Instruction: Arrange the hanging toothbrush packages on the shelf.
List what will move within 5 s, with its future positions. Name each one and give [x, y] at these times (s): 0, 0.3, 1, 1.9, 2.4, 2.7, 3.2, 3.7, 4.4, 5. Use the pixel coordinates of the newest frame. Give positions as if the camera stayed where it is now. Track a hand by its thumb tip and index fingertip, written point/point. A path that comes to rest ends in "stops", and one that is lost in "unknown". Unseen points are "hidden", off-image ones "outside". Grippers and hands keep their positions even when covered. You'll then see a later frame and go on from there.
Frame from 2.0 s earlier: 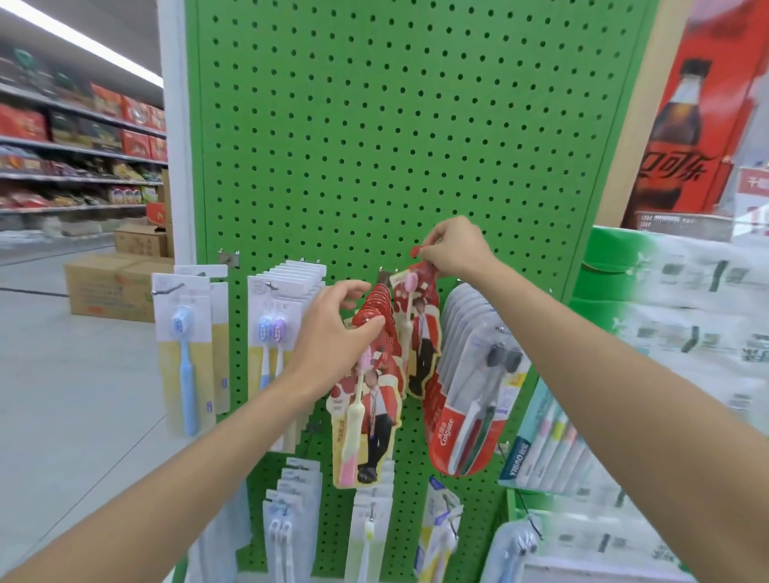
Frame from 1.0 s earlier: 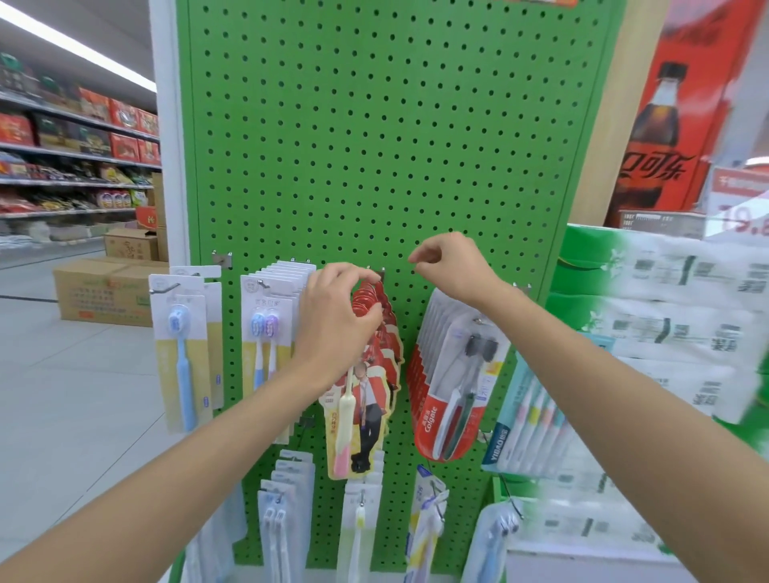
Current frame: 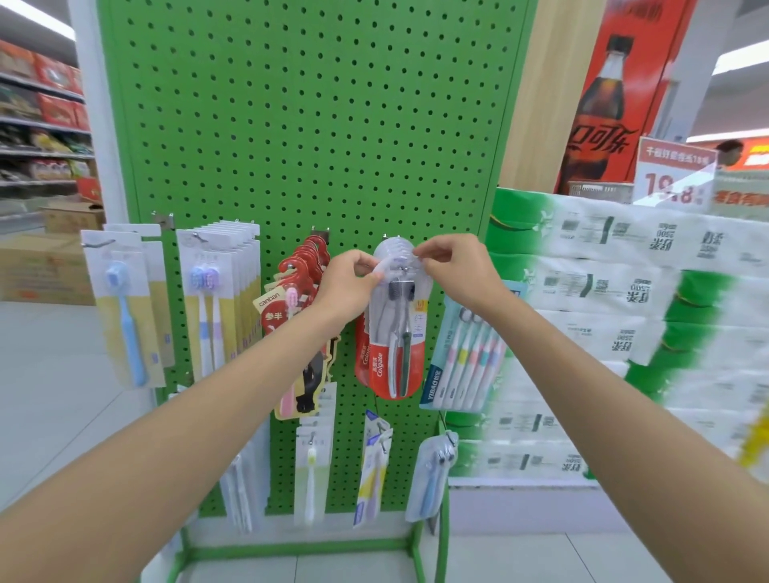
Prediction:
Colgate pack with white and green toothbrushes: [398, 331] [374, 350] [307, 477] [298, 493] [311, 488] [308, 491] [312, 520] [318, 514] [348, 482] [381, 359]
left hand: [382, 271]/[382, 268] [356, 285]/[356, 283] [308, 417]/[317, 419] [269, 428]/[280, 432] [319, 468]/[293, 412] [289, 454]/[308, 444] [297, 467]/[320, 457] [299, 461]/[319, 453] [316, 443]/[316, 420] [382, 320]/[369, 301]
right hand: [430, 260]/[415, 253] [407, 263]/[389, 256] [336, 403]/[328, 396] outside/[296, 562] [310, 565]/[311, 480] [297, 578]/[318, 475] [330, 478]/[360, 422] [342, 474]/[336, 436] [352, 461]/[339, 467] [409, 326]/[422, 288]

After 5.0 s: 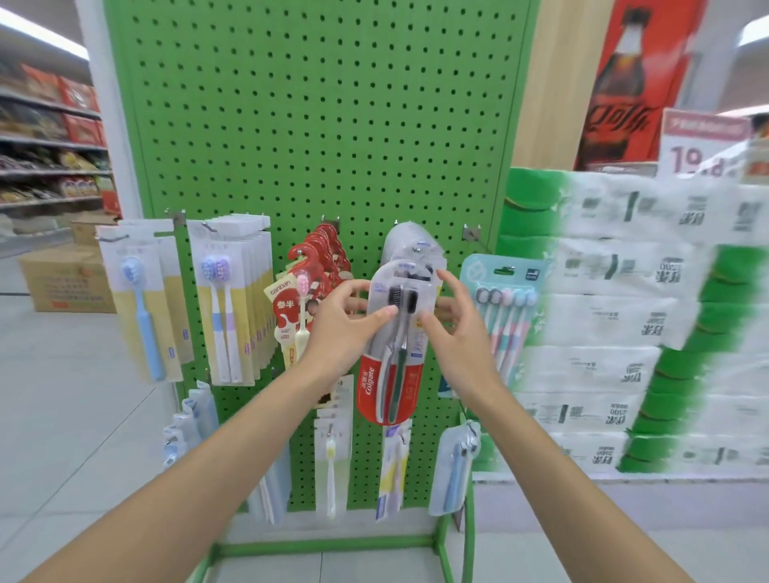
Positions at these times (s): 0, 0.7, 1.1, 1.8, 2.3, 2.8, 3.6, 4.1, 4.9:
Colgate pack with white and green toothbrushes: [395, 344] [405, 317] [404, 318] [403, 318] [406, 318] [405, 309] [404, 330] stops
Colgate pack with navy and white toothbrushes: [421, 256] hidden hidden [384, 309] [370, 321] [353, 352] [358, 442] [362, 421] [346, 405]
left hand: [394, 302]/[380, 284] [412, 276]/[397, 258] [417, 284]/[413, 267] [399, 252]/[401, 253] [362, 254]/[364, 256] [339, 284]/[339, 281] [335, 404]/[338, 395] [324, 422]/[331, 415] [328, 407]/[335, 404]
right hand: [422, 307]/[434, 269] [440, 271]/[441, 241] [442, 253]/[434, 231] [437, 251]/[426, 239] [435, 247]/[425, 238] [441, 249]/[427, 230] [364, 390]/[357, 401] [363, 416]/[343, 427] [341, 523]/[337, 485]

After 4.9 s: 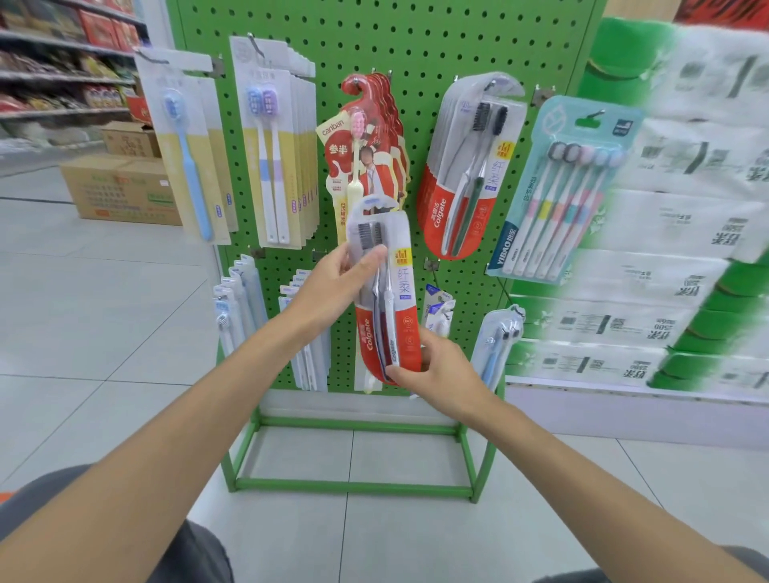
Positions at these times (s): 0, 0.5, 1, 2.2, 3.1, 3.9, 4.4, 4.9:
Colgate pack with navy and white toothbrushes: [384, 292] [377, 296] [384, 314] [382, 316] [399, 321] [411, 160] [420, 153] [423, 150]
left hand: [385, 247]/[389, 252] [360, 260]/[379, 261] [373, 271]/[394, 278] [382, 281]/[379, 265] [383, 252]/[395, 243] [414, 78]/[419, 75] [423, 79]/[431, 76] [423, 80]/[427, 75]
right hand: [389, 369]/[386, 337] [363, 369]/[406, 293] [380, 347]/[390, 297] [364, 271]/[401, 247] [417, 261]/[403, 254] [513, 83]/[477, 80] [507, 82]/[481, 93] [507, 79]/[483, 89]

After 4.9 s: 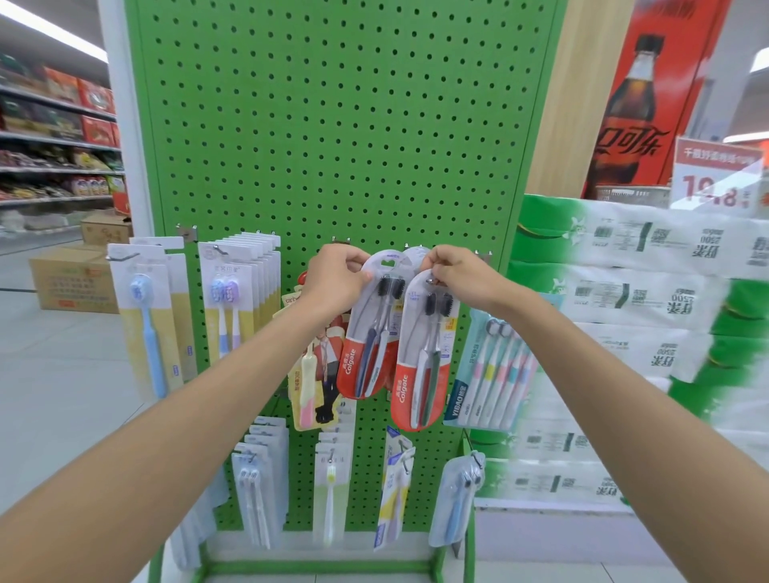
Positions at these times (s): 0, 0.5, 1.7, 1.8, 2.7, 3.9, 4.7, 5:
Colgate pack with navy and white toothbrushes: [374, 327] [377, 340] [383, 340] hidden hidden hidden hidden hidden
Colgate pack with navy and pink toothbrushes: hidden hidden hidden hidden [380, 329] [342, 434] [331, 504] [323, 504]
left hand: [372, 270]/[376, 264] [383, 291]/[389, 285] [412, 291]/[417, 284] [415, 292]/[422, 288] [390, 272]/[389, 272] [342, 365]/[343, 361] [298, 432]/[307, 426] [287, 433]/[294, 429]
right hand: [444, 271]/[424, 280] [440, 272]/[428, 275] [451, 260]/[435, 263] [452, 263]/[434, 264] [413, 266]/[416, 272] [353, 360]/[350, 367] [334, 469]/[322, 481] [333, 582]/[330, 565]

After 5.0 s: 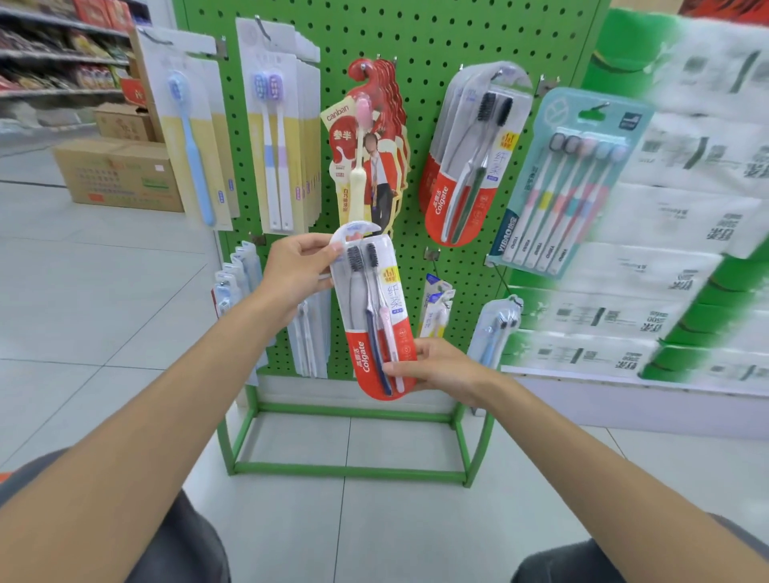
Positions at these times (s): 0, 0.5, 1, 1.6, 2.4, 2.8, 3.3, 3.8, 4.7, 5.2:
Colgate pack with navy and pink toothbrushes: [374, 311] [381, 326] [370, 331] [377, 361] [387, 351] [391, 345] [407, 264] [414, 157] [423, 135] [429, 134]
left hand: [338, 243]/[345, 243] [371, 276]/[368, 267] [350, 267]/[364, 256] [378, 292]/[397, 293] [375, 287]/[375, 279] [385, 283]/[380, 280] [418, 201]/[405, 200] [449, 71]/[413, 84] [440, 74]/[434, 74] [454, 76]/[450, 73]
right hand: [384, 373]/[378, 366] [377, 386]/[384, 315] [373, 387]/[373, 339] [417, 289]/[426, 263] [378, 327]/[370, 312] [391, 316]/[399, 294] [439, 219]/[441, 187] [518, 44]/[489, 25] [506, 71]/[495, 79] [507, 74]/[493, 86]

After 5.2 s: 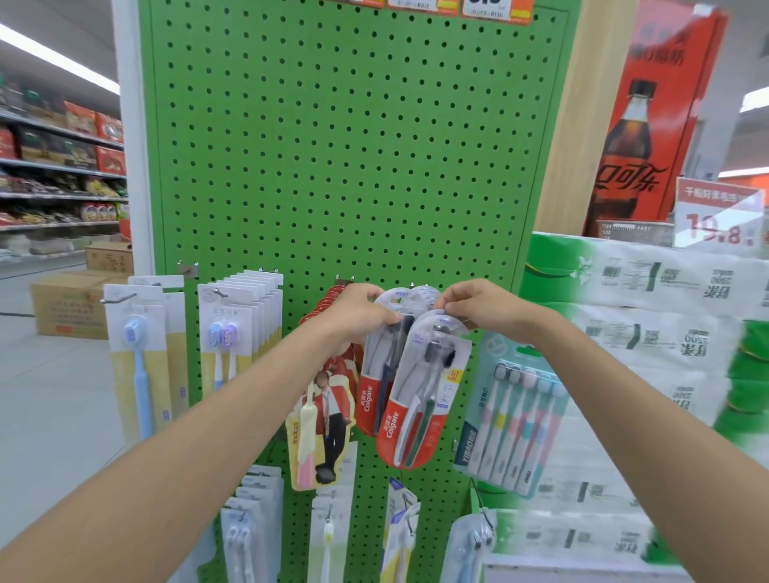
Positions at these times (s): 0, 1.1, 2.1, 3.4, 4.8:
Colgate pack with white and green toothbrushes: [422, 393] [429, 398] [422, 397] [412, 410] [423, 396]
Colgate pack with navy and pink toothbrushes: [381, 363] [395, 370] hidden hidden hidden
Colgate pack with green and pale toothbrushes: hidden hidden [394, 352] [352, 435] [300, 578]
left hand: [401, 316]/[398, 307] [417, 319]/[420, 318] [408, 311]/[406, 306] [356, 361]/[366, 358] [279, 475]/[283, 470]
right hand: [449, 311]/[438, 320] [463, 296]/[443, 295] [439, 323]/[441, 321] [424, 354]/[403, 340] outside

